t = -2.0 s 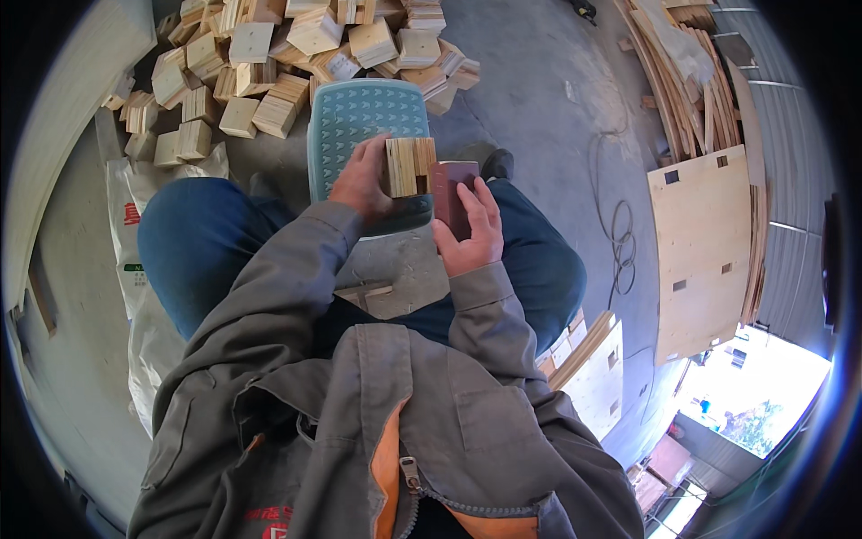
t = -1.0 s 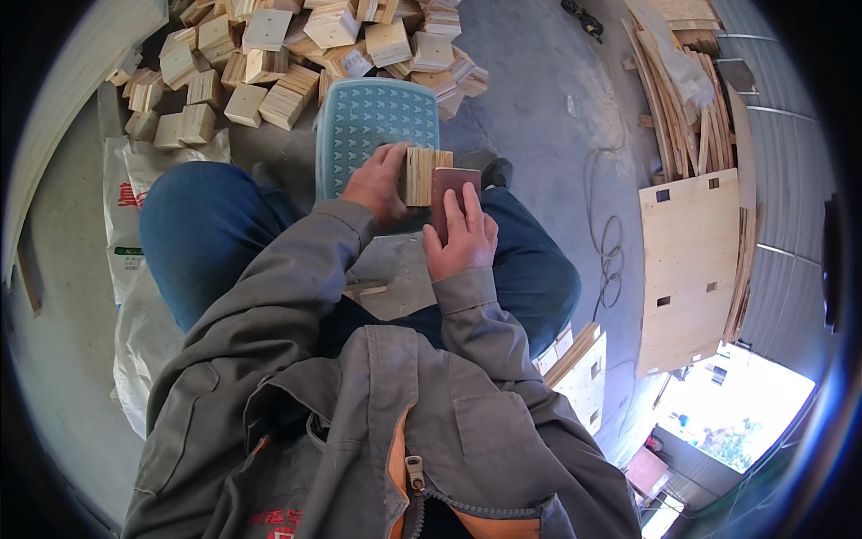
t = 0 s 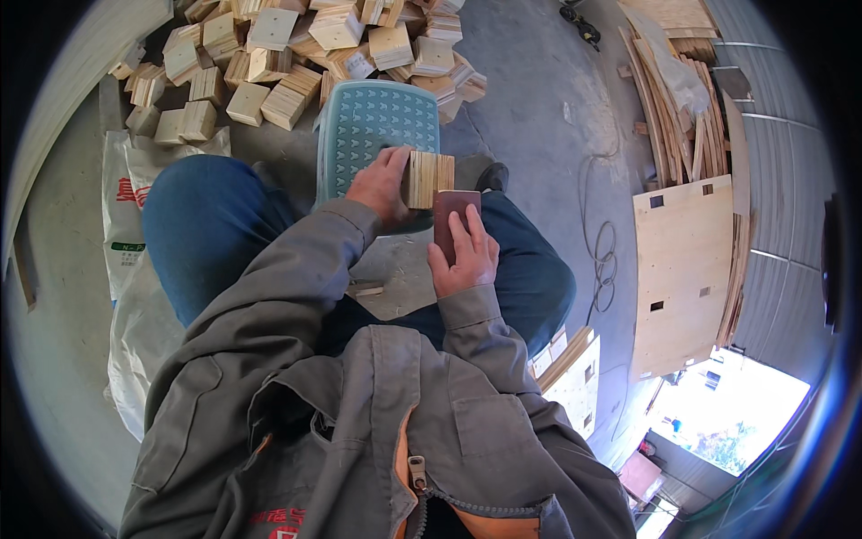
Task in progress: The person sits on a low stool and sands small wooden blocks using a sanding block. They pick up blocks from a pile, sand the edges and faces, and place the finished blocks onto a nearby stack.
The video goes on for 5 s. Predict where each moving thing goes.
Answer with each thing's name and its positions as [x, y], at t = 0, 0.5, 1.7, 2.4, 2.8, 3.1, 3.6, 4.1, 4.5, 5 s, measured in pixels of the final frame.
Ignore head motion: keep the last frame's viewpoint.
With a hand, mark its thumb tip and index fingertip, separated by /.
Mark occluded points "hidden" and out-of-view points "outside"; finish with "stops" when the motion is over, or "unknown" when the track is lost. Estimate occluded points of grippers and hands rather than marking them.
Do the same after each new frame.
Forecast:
notched plywood block: [430, 178] [417, 180] [412, 182] [411, 179] [428, 167] [430, 175] [413, 180] [430, 175] stops
reddish-brown sanding block: [455, 222] [441, 125] [437, 144] [436, 143] [436, 200] [433, 219] [438, 137] [432, 222] [460, 136] [459, 218]
right hand: [433, 248]/[453, 213] [424, 151]/[440, 119] [418, 178]/[432, 142] [420, 176]/[435, 140] [420, 232]/[433, 193] [424, 254]/[432, 216] [420, 172]/[435, 136] [424, 255]/[431, 219] [442, 163]/[456, 131] [443, 247]/[456, 213]

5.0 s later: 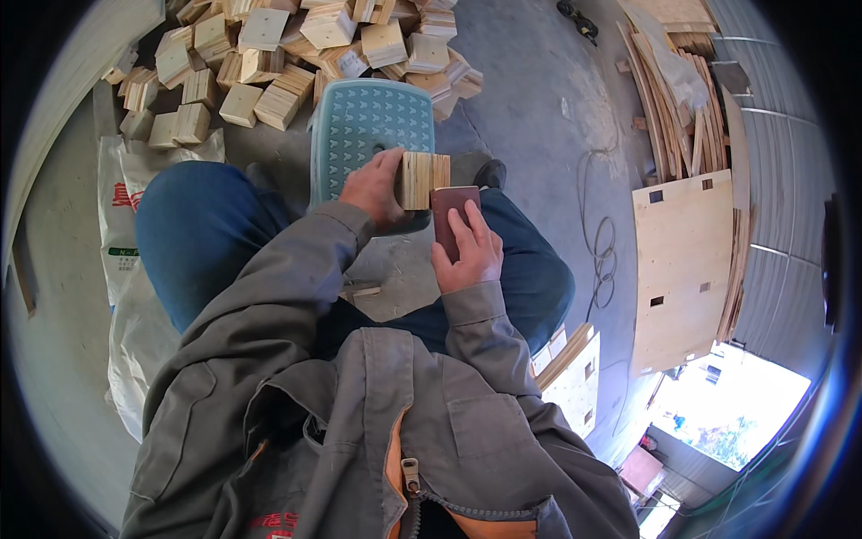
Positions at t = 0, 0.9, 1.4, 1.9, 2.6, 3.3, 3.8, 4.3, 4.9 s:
reddish-brown sanding block: [454, 217] [453, 202] [452, 145] [455, 195] [460, 221] [460, 140] [467, 233] stops
left hand: [410, 209]/[403, 151] [412, 211]/[405, 155] [409, 211]/[403, 155] [409, 212]/[406, 156] [415, 211]/[405, 154] [406, 212]/[405, 157] [413, 210]/[402, 154] [413, 209]/[405, 146] [412, 190]/[393, 139]
right hand: [438, 247]/[451, 212] [435, 232]/[449, 195] [434, 174]/[449, 140] [438, 225]/[451, 188] [446, 249]/[461, 215] [446, 167]/[464, 135] [450, 255]/[475, 225] [450, 249]/[477, 223] [450, 244]/[477, 220]

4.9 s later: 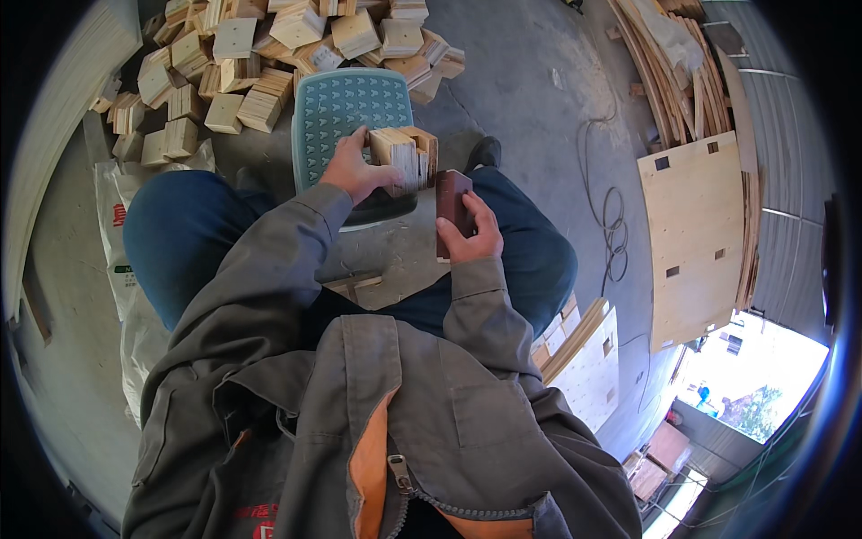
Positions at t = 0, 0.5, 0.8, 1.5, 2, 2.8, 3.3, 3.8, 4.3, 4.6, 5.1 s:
notched plywood block: [404, 159] [398, 139] [399, 150] [399, 151] [400, 156] stops
reddish-brown sanding block: [453, 209] [451, 209] [449, 210] [443, 212] [439, 213] [436, 216] [433, 216] [430, 218] [429, 220] hidden hidden
left hand: [395, 174]/[373, 126] [385, 157]/[380, 111] [385, 163]/[393, 123] [386, 160]/[389, 129] [382, 163]/[392, 141] [376, 159]/[389, 146] [389, 159]/[387, 146] [388, 150]/[385, 145] stops
right hand: [441, 225]/[467, 198] [438, 226]/[464, 198] [437, 225]/[462, 197] [431, 228]/[454, 200] [428, 229]/[449, 202] [425, 231]/[446, 203] [423, 231]/[443, 204] stops

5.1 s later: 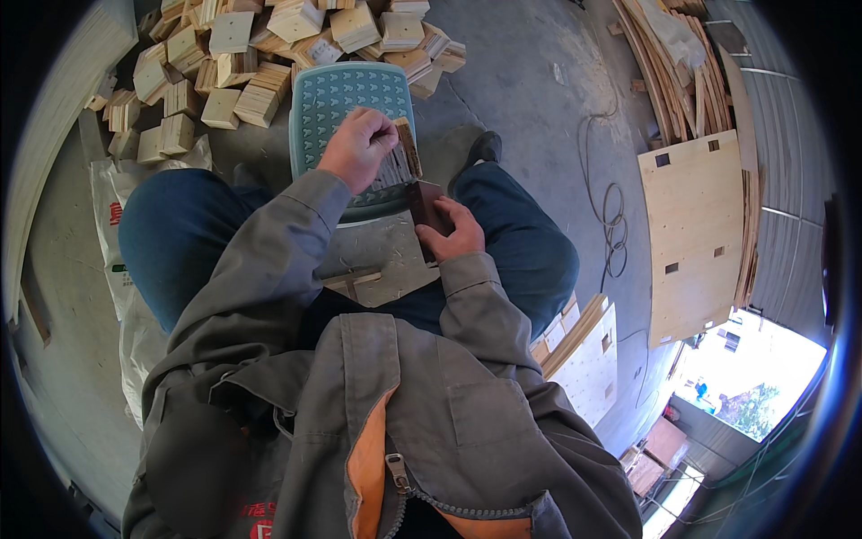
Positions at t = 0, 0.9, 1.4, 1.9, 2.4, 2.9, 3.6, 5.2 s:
notched plywood block: [397, 156] [384, 138] stops
left hand: [391, 140]/[389, 137] [364, 113]/[358, 112] [398, 139]/[406, 120] [390, 136]/[388, 118] [381, 134]/[371, 120] stops

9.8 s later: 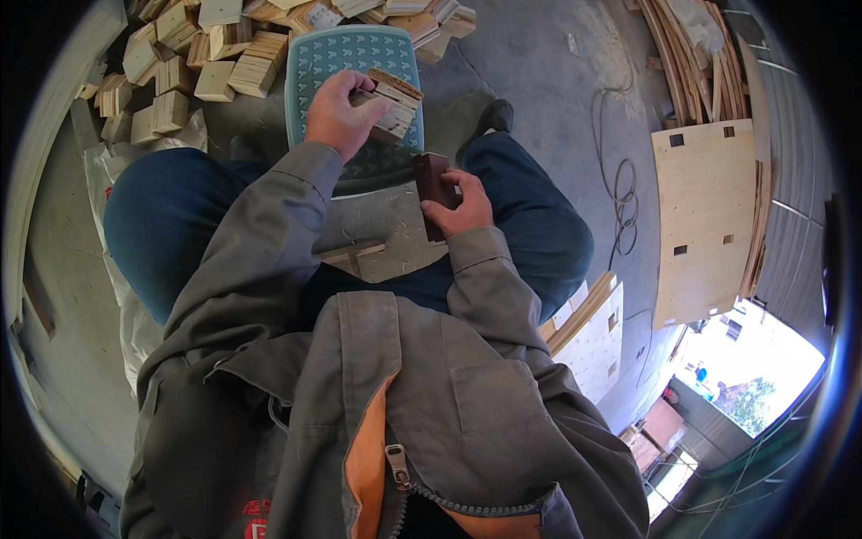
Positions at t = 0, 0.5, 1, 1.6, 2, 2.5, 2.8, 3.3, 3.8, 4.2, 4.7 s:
left hand: [383, 102]/[366, 90] [383, 103]/[367, 90] [384, 103]/[367, 91] [384, 102]/[368, 90] [385, 103]/[368, 92] [387, 104]/[369, 92] [386, 102]/[372, 91] [386, 102]/[370, 90] [387, 103]/[371, 89] [388, 119]/[368, 88] [379, 141]/[343, 69]

